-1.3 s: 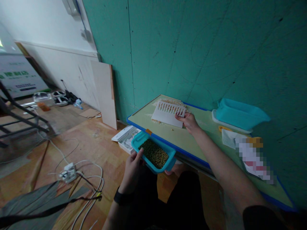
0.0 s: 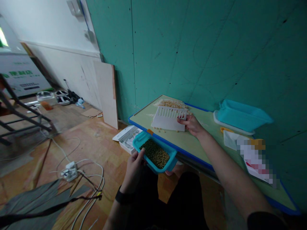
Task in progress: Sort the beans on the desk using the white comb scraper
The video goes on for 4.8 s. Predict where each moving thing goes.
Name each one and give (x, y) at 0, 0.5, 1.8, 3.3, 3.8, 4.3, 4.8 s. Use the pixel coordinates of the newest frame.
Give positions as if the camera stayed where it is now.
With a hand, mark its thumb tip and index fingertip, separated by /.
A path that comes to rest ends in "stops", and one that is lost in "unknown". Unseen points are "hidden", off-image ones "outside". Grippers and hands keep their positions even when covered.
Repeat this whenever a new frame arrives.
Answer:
white slotted comb scraper: (169, 119) (170, 120) (184, 137) (167, 118) (163, 117) (160, 119) (166, 120)
teal plastic container of beans: (155, 153) (155, 153) (155, 152) (145, 146) (142, 144) stops
left hand: (146, 149)/(146, 156) (146, 149)/(146, 156) (146, 146)/(145, 154) (135, 141)/(136, 146) (133, 138)/(133, 144) stops
right hand: (177, 120)/(177, 119) (177, 122)/(177, 120) (190, 144)/(190, 145) (171, 121)/(172, 121) (167, 120)/(168, 120) (165, 123)/(166, 121) (170, 123)/(172, 122)

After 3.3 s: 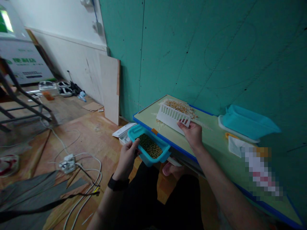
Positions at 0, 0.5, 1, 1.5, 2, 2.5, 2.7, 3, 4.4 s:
white slotted comb scraper: (173, 118) (169, 118) (167, 119) (172, 120) (173, 121) (171, 123) (170, 124) (169, 125) (152, 121)
teal plastic container of beans: (149, 145) (146, 143) (146, 143) (147, 143) (147, 143) (147, 144) (147, 144) (148, 144) (153, 157)
left hand: (140, 139)/(140, 144) (138, 137)/(137, 142) (138, 136)/(136, 142) (138, 136)/(136, 142) (138, 136)/(137, 142) (139, 137)/(138, 142) (139, 137)/(137, 143) (140, 137)/(137, 144) (143, 153)/(142, 160)
right hand: (178, 122)/(178, 122) (174, 121)/(175, 121) (172, 123)/(172, 122) (178, 124)/(179, 123) (178, 124)/(179, 124) (176, 126)/(178, 125) (176, 127)/(177, 126) (175, 128)/(176, 127) (161, 129)/(156, 124)

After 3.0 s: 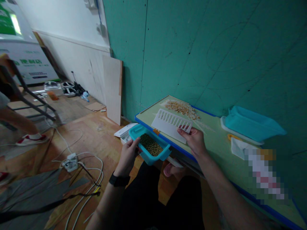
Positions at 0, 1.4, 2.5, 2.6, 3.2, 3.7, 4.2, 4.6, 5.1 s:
white slotted comb scraper: (171, 125) (154, 121) (148, 109) (151, 109) (169, 114) (183, 120) (194, 124) (205, 126) (189, 117)
teal plastic container of beans: (150, 144) (155, 157) (151, 159) (151, 159) (156, 158) stops
left hand: (142, 137)/(139, 144) (145, 153)/(144, 160) (147, 155)/(145, 163) (146, 155)/(145, 162) (148, 156)/(147, 160) stops
right hand: (177, 129)/(178, 128) (163, 130)/(158, 124) (150, 117)/(149, 118) (150, 117)/(150, 120) (169, 122)/(166, 125) (190, 132)/(187, 127) (203, 135)/(199, 130) (212, 133)/(209, 131) (197, 125)/(193, 123)

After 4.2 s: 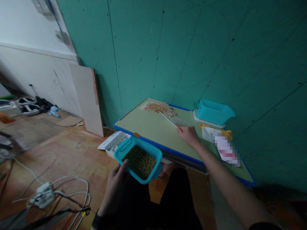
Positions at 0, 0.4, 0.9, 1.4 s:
white slotted comb scraper: (170, 121) (180, 121) (164, 116) (164, 119)
right hand: (178, 129)/(175, 125) (185, 126)/(184, 125) (171, 122)/(169, 120) (173, 126)/(169, 123)

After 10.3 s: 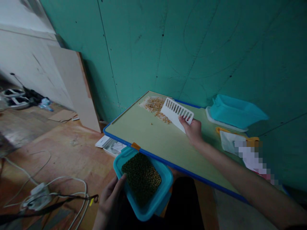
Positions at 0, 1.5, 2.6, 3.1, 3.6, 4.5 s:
white slotted comb scraper: (177, 114) (164, 109) (159, 113) (158, 115) (159, 121) (186, 123)
teal plastic container of beans: hidden (145, 183) (147, 185) (149, 188) (152, 189) (159, 184)
loose yellow beans and grains: (157, 108) (158, 116) (157, 114) (157, 115) (161, 118) (161, 121)
right hand: (180, 117)/(180, 120) (166, 114)/(168, 112) (162, 120)/(164, 117) (161, 122)/(163, 119) (162, 128)/(164, 126) (190, 132)/(190, 127)

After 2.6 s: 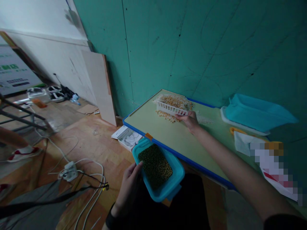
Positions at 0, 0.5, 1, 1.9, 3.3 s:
white slotted comb scraper: (172, 109) (170, 111) (171, 116) (197, 119) (200, 133)
teal plastic container of beans: (158, 169) (159, 172) (162, 172) (168, 169) (165, 167)
loose yellow beans and grains: (170, 109) (170, 110) (174, 112) stops
left hand: (144, 162)/(146, 165) (144, 167)/(146, 170) (147, 163)/(150, 164) (157, 166)/(157, 170) (154, 169)/(152, 175)
right hand: (174, 115)/(176, 113) (173, 117)/(175, 115) (174, 122)/(175, 121) (200, 128)/(202, 124) (206, 142)/(205, 135)

